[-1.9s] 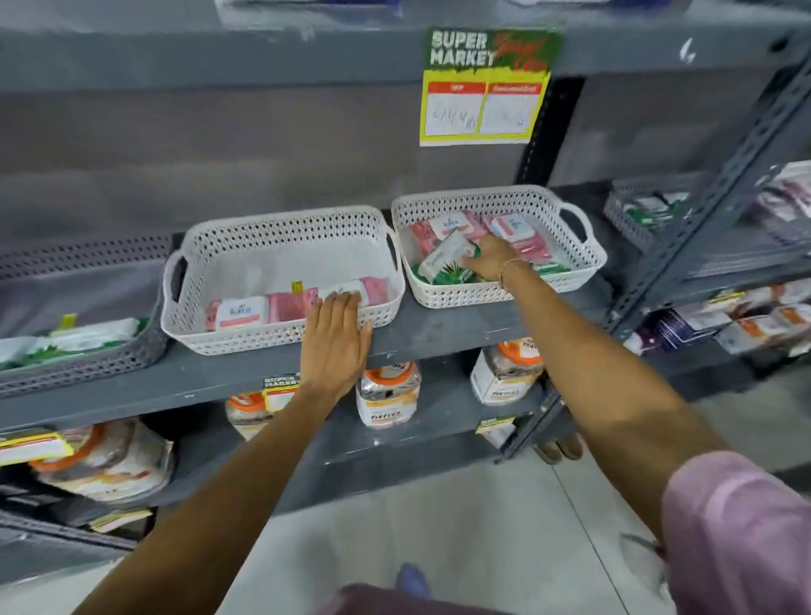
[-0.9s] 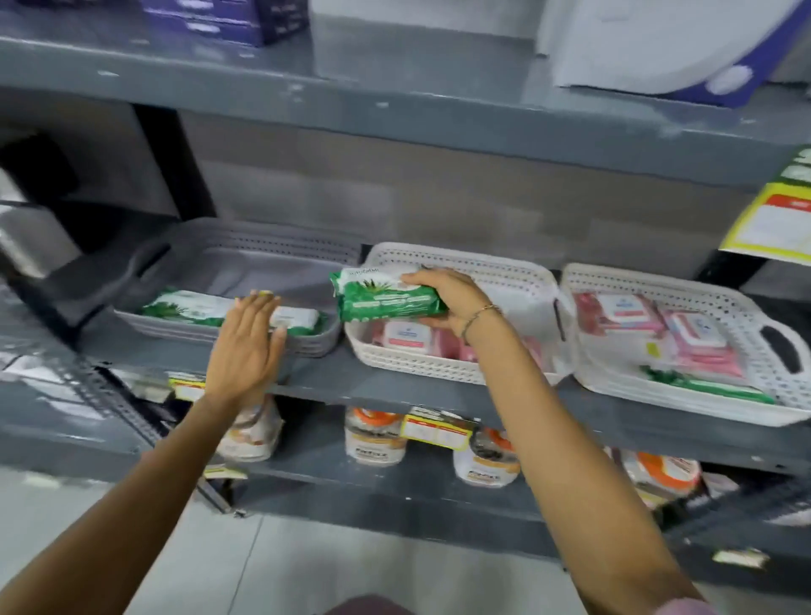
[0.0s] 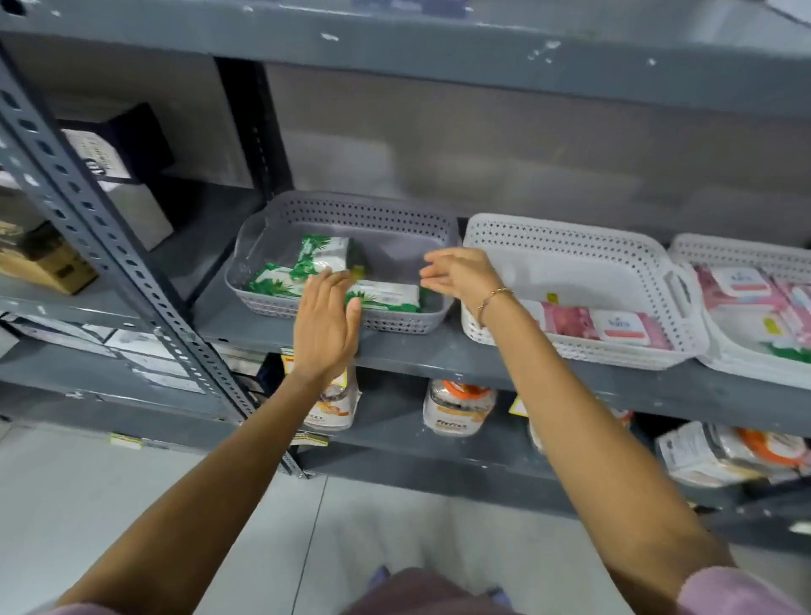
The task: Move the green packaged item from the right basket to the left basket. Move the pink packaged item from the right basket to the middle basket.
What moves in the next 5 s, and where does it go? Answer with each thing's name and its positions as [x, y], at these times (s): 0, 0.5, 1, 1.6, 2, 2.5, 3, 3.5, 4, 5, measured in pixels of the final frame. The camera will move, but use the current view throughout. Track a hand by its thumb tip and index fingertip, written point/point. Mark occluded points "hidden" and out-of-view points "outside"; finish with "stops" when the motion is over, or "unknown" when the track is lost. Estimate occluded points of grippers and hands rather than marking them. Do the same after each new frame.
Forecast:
green and white wipes pack: [788, 351] [788, 351] outside [661, 281] [410, 267] [396, 262] stops
pink Kara wipes pack: [735, 285] [735, 285] [735, 285] [735, 285] [735, 285] [735, 285] [735, 285] [744, 296] [734, 305] [545, 291]
left hand: [368, 296]/[364, 287] [663, 372]/[638, 342] [672, 374]/[646, 348] [535, 339]/[516, 321] [354, 315]/[343, 301] [362, 310]/[357, 296] [607, 347]/[591, 321] [625, 354]/[604, 335] [626, 355]/[605, 336] [528, 344]/[519, 329]
right hand: [445, 266]/[434, 263] outside outside [696, 271]/[696, 274] [427, 262]/[432, 263] [461, 265]/[452, 269] [724, 276]/[738, 276] [758, 277]/[768, 289] [741, 300]/[771, 297] [556, 281]/[556, 297]

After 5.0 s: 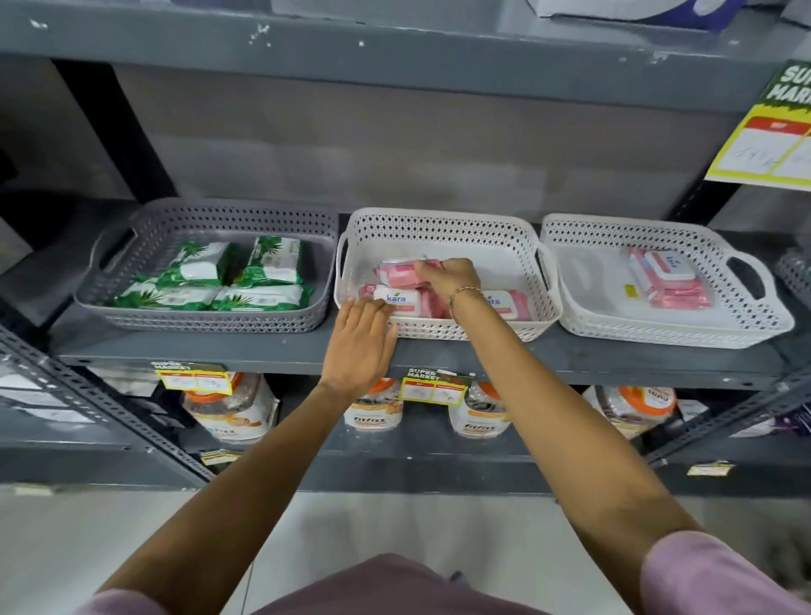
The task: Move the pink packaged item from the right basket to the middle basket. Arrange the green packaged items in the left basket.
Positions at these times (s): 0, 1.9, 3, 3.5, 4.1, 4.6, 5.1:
pink Kara wipes pack: [408, 273] [428, 271] [412, 259] [400, 263] stops
pink Kara wipes pack: [669, 276] [603, 232] [498, 258] [498, 258] [490, 249] [484, 261] [474, 270]
left hand: [390, 325]/[386, 312] [465, 325]/[451, 309] [413, 232]/[399, 271] [389, 241]/[370, 271] [479, 243]/[476, 264] [481, 260]/[462, 290] [412, 239]/[417, 244]
right hand: [414, 262]/[423, 277] [634, 252]/[641, 242] [414, 263]/[406, 276] [430, 247]/[423, 271] [507, 239]/[498, 251] [509, 256]/[500, 272] [476, 245]/[460, 244]

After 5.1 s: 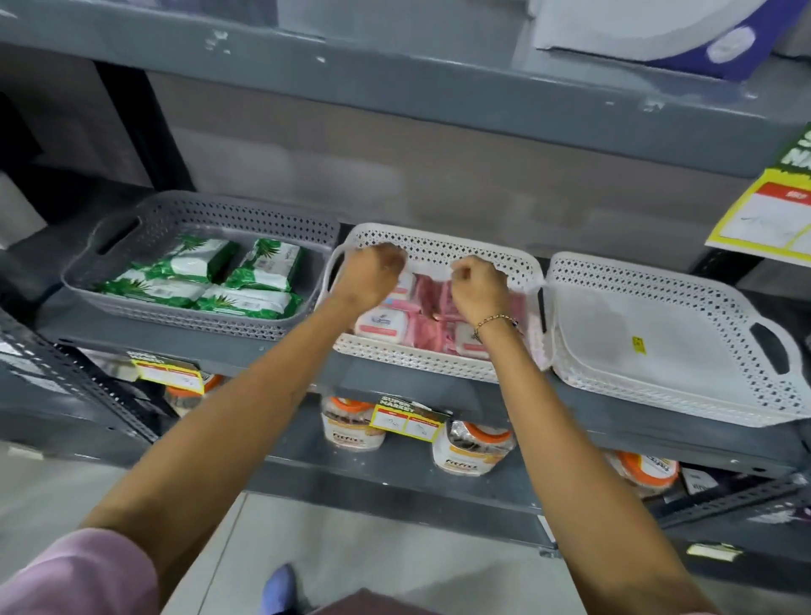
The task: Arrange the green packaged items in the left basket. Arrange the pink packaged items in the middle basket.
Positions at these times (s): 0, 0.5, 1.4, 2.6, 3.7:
green and white wipes pack: [196, 257] [193, 255] [177, 250] stops
left hand: [395, 259]/[402, 264] [193, 216]/[196, 230] [226, 210]/[237, 228] [199, 277]/[194, 245] [408, 307]/[399, 272]
right hand: [462, 273]/[448, 270] [157, 262]/[158, 266] [213, 258]/[232, 263] [210, 282]/[244, 259] [438, 306]/[465, 285]

